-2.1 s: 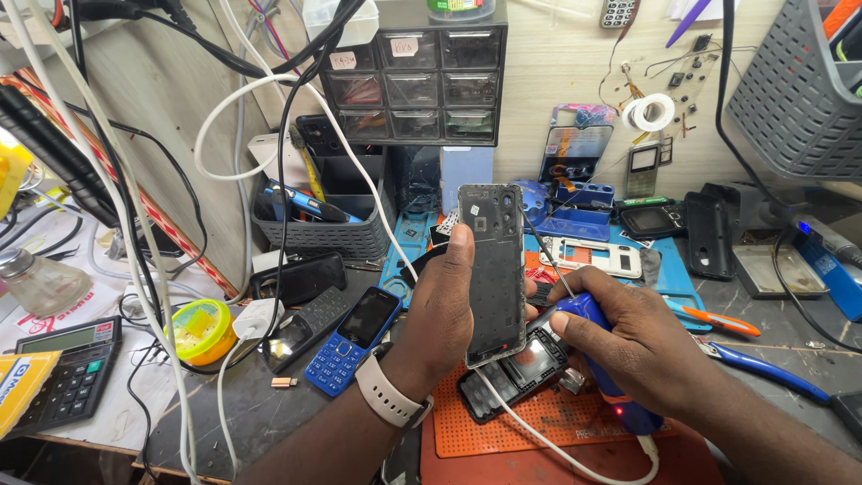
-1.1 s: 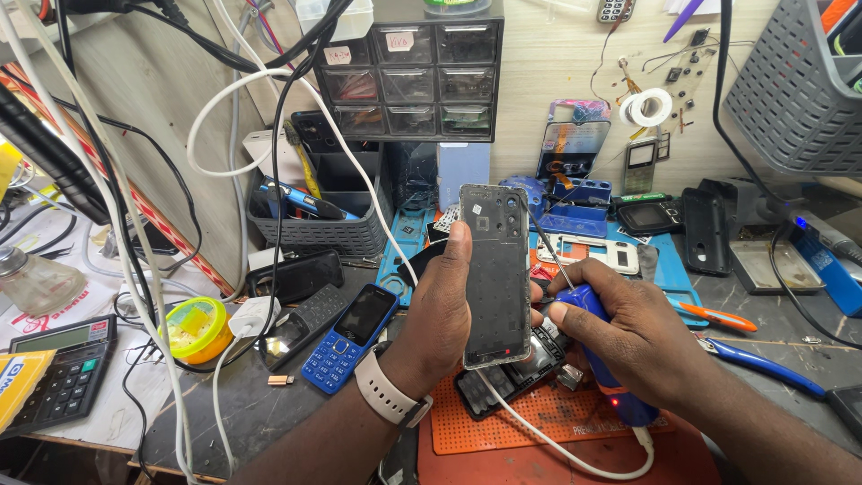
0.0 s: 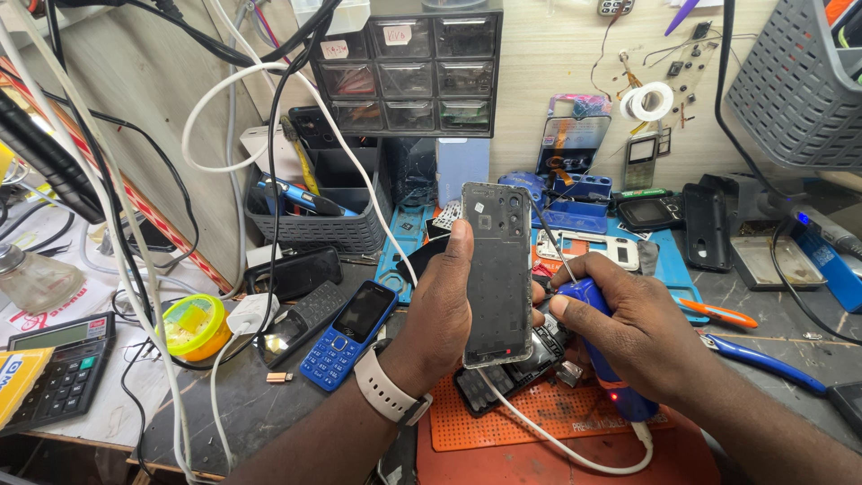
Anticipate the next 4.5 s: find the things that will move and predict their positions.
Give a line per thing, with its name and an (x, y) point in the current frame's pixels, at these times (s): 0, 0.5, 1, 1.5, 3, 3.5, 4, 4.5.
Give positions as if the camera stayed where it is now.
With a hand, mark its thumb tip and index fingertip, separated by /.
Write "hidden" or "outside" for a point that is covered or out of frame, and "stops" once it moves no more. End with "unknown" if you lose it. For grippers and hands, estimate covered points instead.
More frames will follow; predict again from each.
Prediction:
dark grey phone back cover: (498, 275) (496, 271) (497, 272) (500, 275) (498, 275) (512, 319) (495, 258) (430, 223)
blue corded glue remover tool: (602, 342) (601, 346) (601, 343) (602, 341) (604, 342) (621, 313) (607, 323) (599, 355)
left hand: (451, 225)/(525, 266) (450, 224)/(524, 269) (449, 225)/(524, 267) (453, 223)/(528, 265) (449, 218)/(527, 251) (465, 216)/(568, 301) (530, 280)/(529, 236) (460, 220)/(478, 227)
right hand: (552, 299)/(552, 296) (546, 304)/(547, 299) (547, 300)/(549, 299) (551, 298)/(553, 295) (558, 293)/(560, 287) (582, 279)/(587, 251) (571, 280)/(573, 265) (533, 302)/(547, 317)

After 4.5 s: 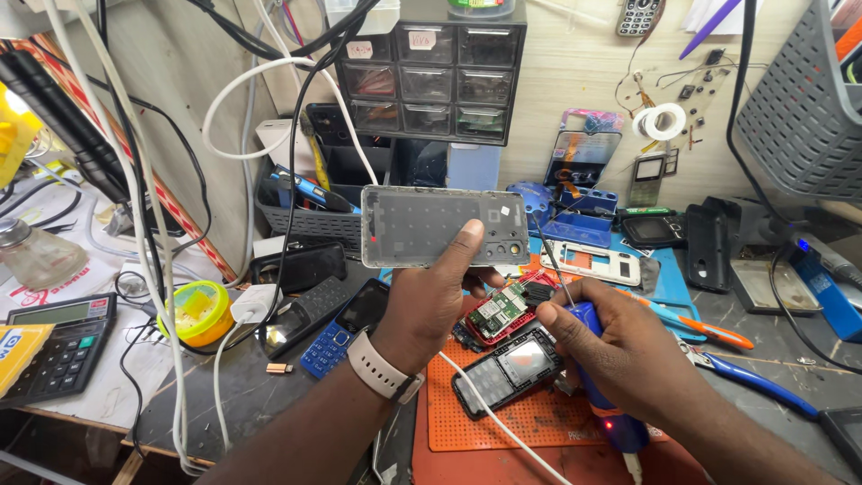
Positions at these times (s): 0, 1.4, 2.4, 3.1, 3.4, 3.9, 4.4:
left hand: (473, 226)/(489, 234) (467, 224)/(495, 245) (474, 229)/(499, 247) (471, 229)/(498, 248) (471, 230)/(500, 250) stops

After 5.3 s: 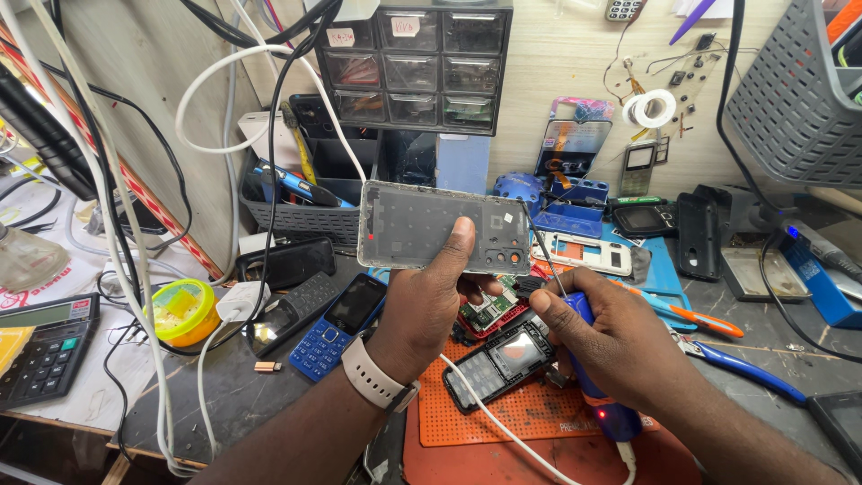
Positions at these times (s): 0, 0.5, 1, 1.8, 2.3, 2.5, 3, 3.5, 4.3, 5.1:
dark grey phone back cover: (443, 228) (442, 227) (443, 229) (437, 224) (420, 222) (418, 220) (416, 222) (420, 226) (433, 233) (444, 241)
left hand: (463, 221)/(493, 243) (463, 221)/(493, 245) (462, 221)/(492, 245) (451, 212)/(487, 233) (442, 216)/(457, 211) (438, 214)/(451, 209) (430, 214)/(443, 208) (434, 221)/(441, 207) (444, 228)/(449, 213) (452, 236)/(465, 234)
right hand: (530, 297)/(546, 317) (529, 299)/(544, 314) (528, 298)/(546, 314) (535, 290)/(545, 315) (530, 303)/(543, 321) (519, 322)/(535, 333) (517, 320)/(534, 332) (514, 321)/(532, 332) (513, 326)/(528, 334) (509, 331)/(525, 326)

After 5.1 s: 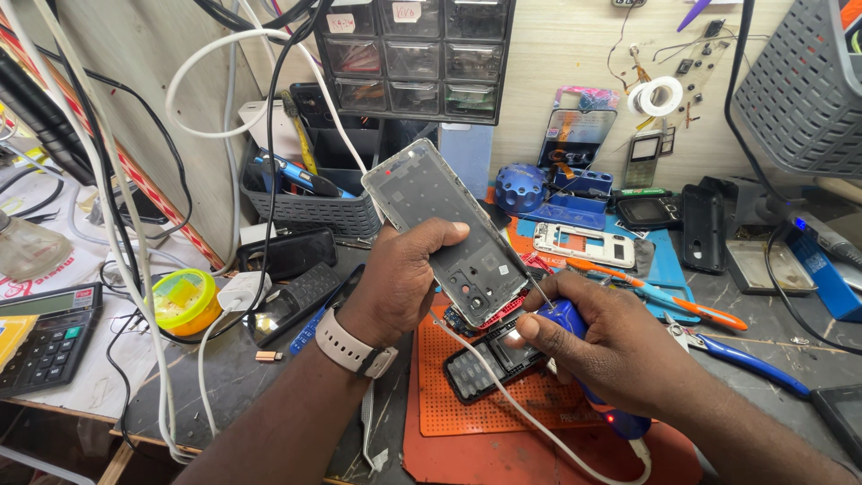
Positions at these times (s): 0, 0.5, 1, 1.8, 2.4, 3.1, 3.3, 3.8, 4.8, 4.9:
dark grey phone back cover: (446, 232) (447, 235) (448, 235) (405, 207) (407, 207) (414, 210) (431, 189) (413, 198) (404, 205) (404, 204)
left hand: (454, 227)/(467, 225) (454, 230)/(466, 229) (454, 229)/(461, 210) (420, 203)/(415, 188) (422, 206)/(419, 194) (427, 205)/(444, 174) (428, 152)/(470, 165) (353, 133)/(443, 173) (348, 139)/(423, 167) (348, 139)/(422, 166)
right hand: (511, 323)/(527, 317) (509, 325)/(526, 321) (529, 296)/(543, 308) (522, 317)/(540, 327) (521, 312)/(540, 325) (524, 307)/(542, 324) (523, 313)/(544, 330) (515, 328)/(534, 335) (508, 326)/(525, 327) (508, 326)/(524, 328)

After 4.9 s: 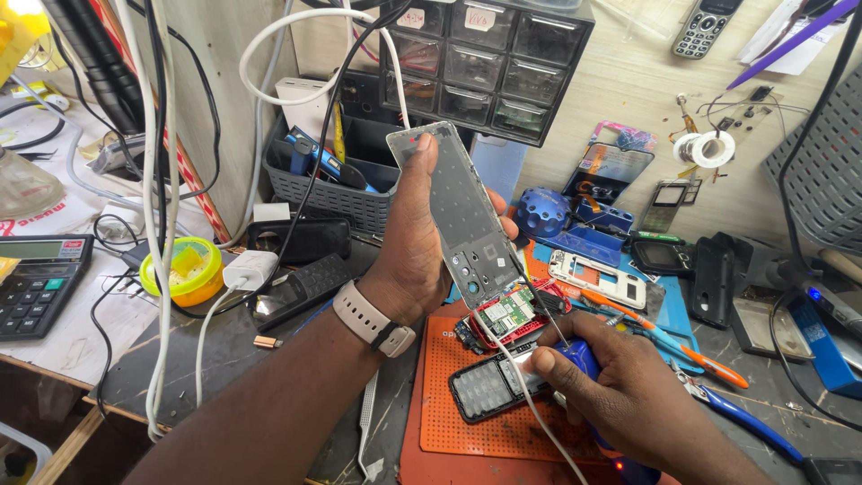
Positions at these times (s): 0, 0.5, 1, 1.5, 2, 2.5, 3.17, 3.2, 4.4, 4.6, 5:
blue corded glue remover tool: (603, 401) (604, 400) (621, 378) (606, 397) stops
left hand: (416, 139)/(478, 180) (416, 140)/(476, 174) (397, 135)/(462, 168) (401, 140)/(466, 169) (405, 147)/(477, 183) (417, 152)/(484, 185) (413, 149)/(486, 184) (414, 149)/(486, 185) (418, 150)/(493, 191) (417, 151)/(490, 190) (419, 150)/(495, 197)
right hand: (532, 354)/(542, 358) (532, 351)/(543, 356) (565, 320)/(567, 324) (538, 355)/(546, 358) (537, 347)/(546, 354) (540, 343)/(550, 345) (540, 344)/(551, 346) stops

